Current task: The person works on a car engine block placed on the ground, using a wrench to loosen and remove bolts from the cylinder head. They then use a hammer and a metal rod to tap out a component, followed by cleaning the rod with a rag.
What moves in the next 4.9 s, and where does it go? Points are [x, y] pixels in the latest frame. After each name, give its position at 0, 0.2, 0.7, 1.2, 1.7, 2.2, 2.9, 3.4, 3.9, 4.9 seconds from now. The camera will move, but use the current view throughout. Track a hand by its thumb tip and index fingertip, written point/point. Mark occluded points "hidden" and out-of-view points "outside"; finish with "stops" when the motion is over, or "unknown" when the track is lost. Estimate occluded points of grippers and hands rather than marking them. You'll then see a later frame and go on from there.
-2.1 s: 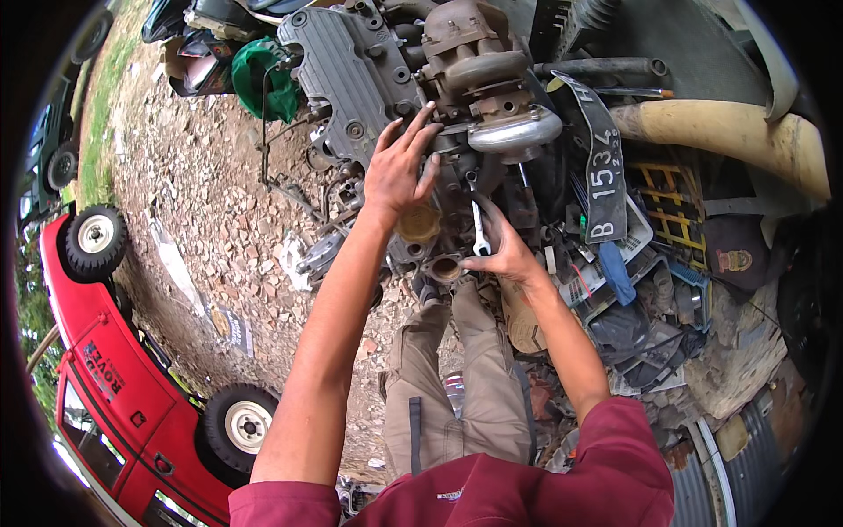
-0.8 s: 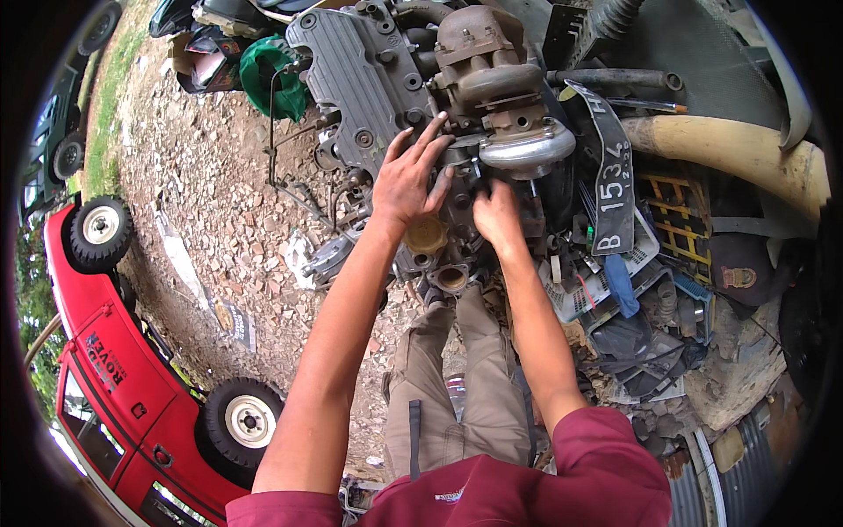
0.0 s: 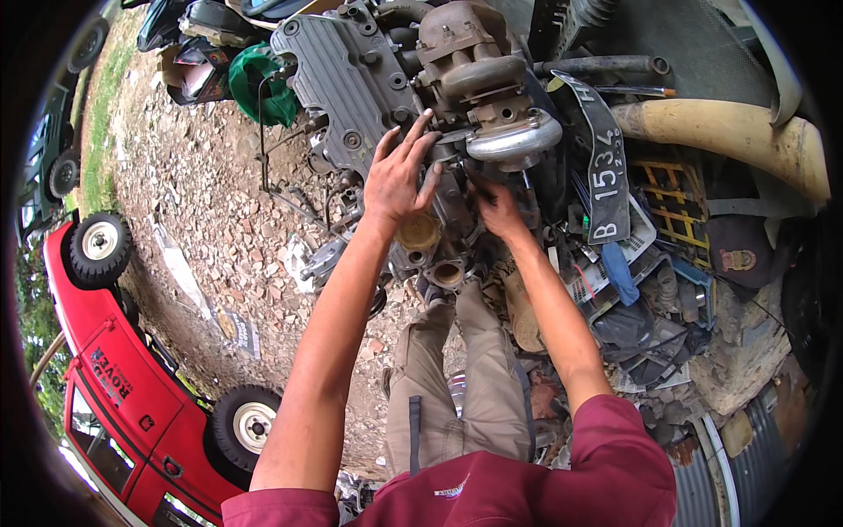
right hand: [472, 189]/[466, 165] [470, 187]/[463, 167] [463, 184]/[459, 182] [474, 185]/[471, 176] [474, 192]/[465, 173] [464, 193]/[460, 183] [471, 186]/[472, 196] [485, 196]/[483, 192] [479, 202]/[474, 184] [478, 206]/[474, 184]

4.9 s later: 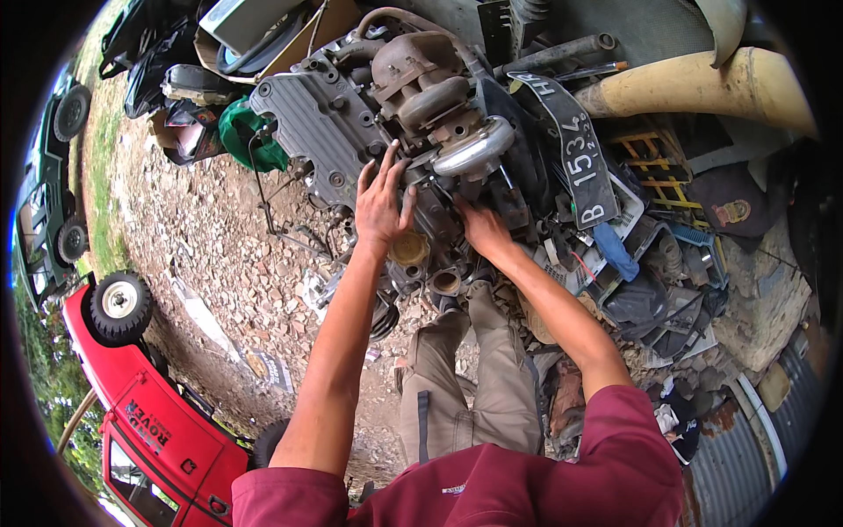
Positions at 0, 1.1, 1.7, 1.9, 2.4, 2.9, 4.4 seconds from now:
right hand: [465, 215]/[458, 195] [460, 194]/[460, 189] [460, 201]/[454, 188] [462, 202]/[453, 190] [449, 197]/[456, 199] [449, 201]/[452, 222] [459, 209]/[454, 201]

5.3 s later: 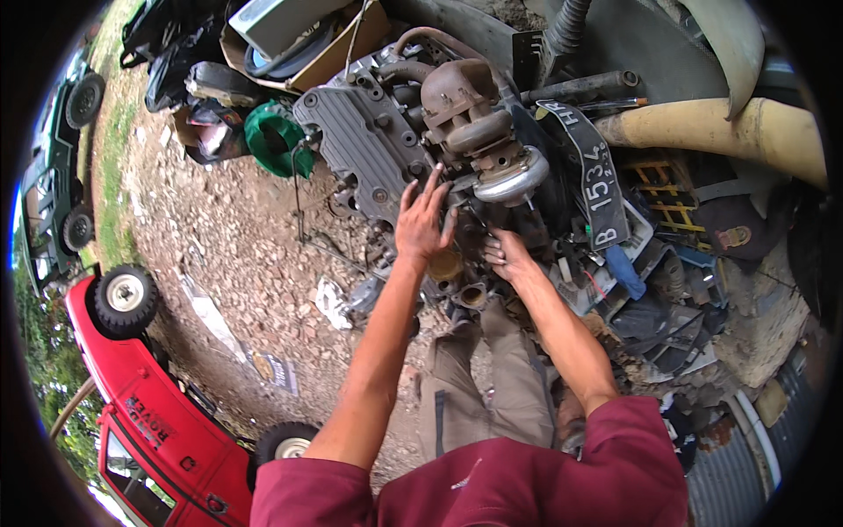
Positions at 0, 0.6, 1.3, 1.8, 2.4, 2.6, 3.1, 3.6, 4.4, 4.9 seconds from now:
right hand: [484, 221]/[488, 227] [478, 214]/[481, 206] [482, 220]/[474, 206] [483, 229]/[473, 203] [477, 227]/[482, 207] [476, 214]/[486, 213] [477, 230]/[481, 229] [484, 215]/[489, 212] [479, 219]/[480, 212] [491, 238]/[483, 206]

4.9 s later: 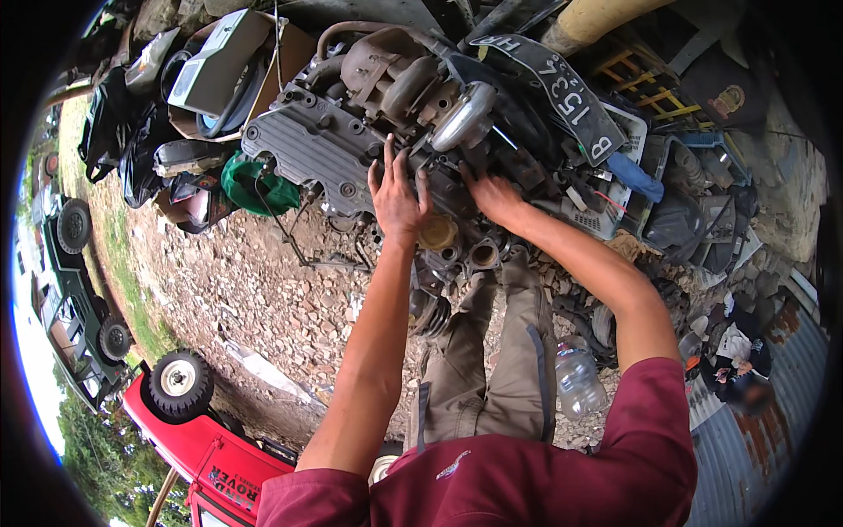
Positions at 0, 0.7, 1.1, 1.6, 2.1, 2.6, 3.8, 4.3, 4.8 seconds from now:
right hand: [485, 191]/[464, 162] [475, 178]/[463, 167] [472, 180]/[464, 173] [462, 186]/[468, 181] [447, 171]/[460, 166] [468, 170]/[482, 175] [455, 182]/[463, 180] [464, 178]/[469, 176] [470, 167]/[476, 171]

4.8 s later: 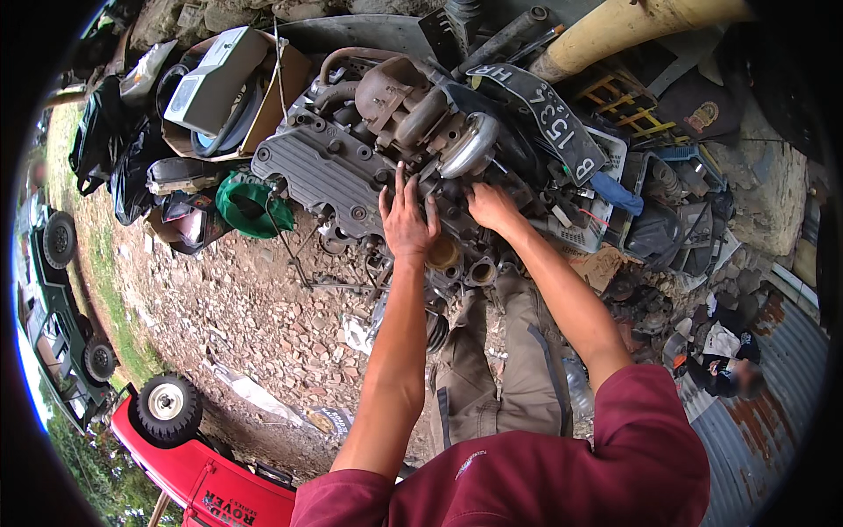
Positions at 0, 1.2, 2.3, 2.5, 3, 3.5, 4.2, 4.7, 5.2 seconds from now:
right hand: [468, 191]/[473, 195] [469, 202]/[466, 199] [453, 204]/[458, 214] [458, 199]/[462, 208] [457, 193]/[461, 191] [460, 196]/[457, 195] [460, 203]/[463, 200] [462, 209]/[463, 202] [467, 205]/[465, 201]

